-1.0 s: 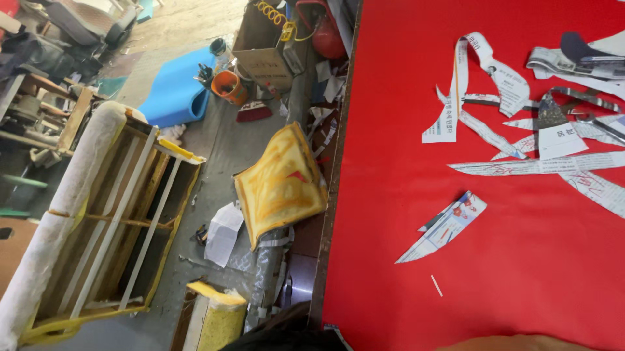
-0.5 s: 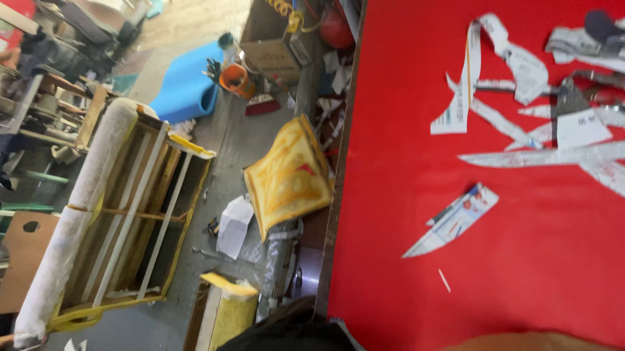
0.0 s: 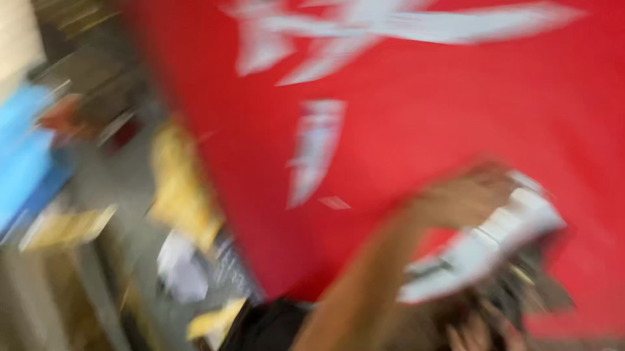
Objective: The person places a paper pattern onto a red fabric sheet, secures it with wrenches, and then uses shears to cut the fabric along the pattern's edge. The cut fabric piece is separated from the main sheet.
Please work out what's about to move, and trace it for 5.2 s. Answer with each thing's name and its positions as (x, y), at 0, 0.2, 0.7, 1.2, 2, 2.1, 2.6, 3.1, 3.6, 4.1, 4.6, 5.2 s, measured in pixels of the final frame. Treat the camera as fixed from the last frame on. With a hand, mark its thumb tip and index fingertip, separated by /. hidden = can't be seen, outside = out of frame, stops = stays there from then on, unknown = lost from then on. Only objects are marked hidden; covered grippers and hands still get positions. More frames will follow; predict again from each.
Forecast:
black-handled shears: hidden (504, 289) (511, 284) (509, 270) (523, 257) (522, 257) (521, 254) (526, 261) (575, 276) (592, 277) (582, 256) (579, 242)
left hand: (510, 213)/(531, 189) (490, 221)/(507, 199) (490, 217)/(508, 201) (488, 216)/(507, 200) (490, 218)/(528, 209) (489, 218)/(530, 212) (490, 219)/(526, 212) (488, 220)/(527, 211) (483, 225)/(523, 213) (487, 221)/(521, 207) (496, 219)/(509, 198) (500, 220)/(511, 198)

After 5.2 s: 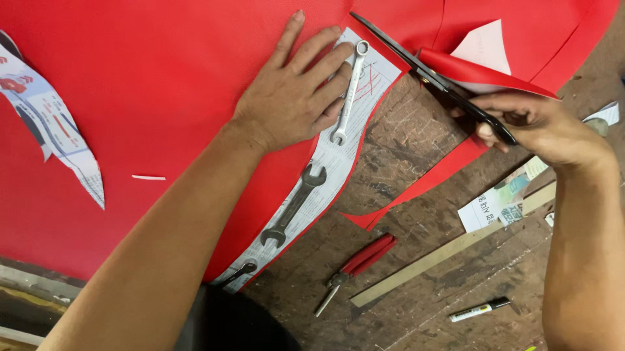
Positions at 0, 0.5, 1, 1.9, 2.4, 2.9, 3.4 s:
black-handled shears: (427, 77) (431, 98) (388, 298) (433, 294) stops
dark double open-ended wrench: (294, 206) (294, 206) (294, 206) (294, 206) (296, 192) (153, 124) (108, 76)
white marking pencil: (326, 301) (326, 301) (326, 301) (326, 301) (331, 277) (295, 306) (251, 270)
left hand: (339, 102)/(338, 69) (337, 102)/(339, 68) (334, 109)/(349, 81) (268, 219)/(268, 202) (287, 201)/(281, 177) (158, 123)/(151, 125) (174, 216)/(181, 198)
right hand: (482, 136)/(474, 108) (470, 161)/(458, 140) (395, 349)/(374, 323) (364, 288)/(376, 279) (317, 276)/(334, 280) (296, 303)/(306, 293) (239, 273)/(265, 263)

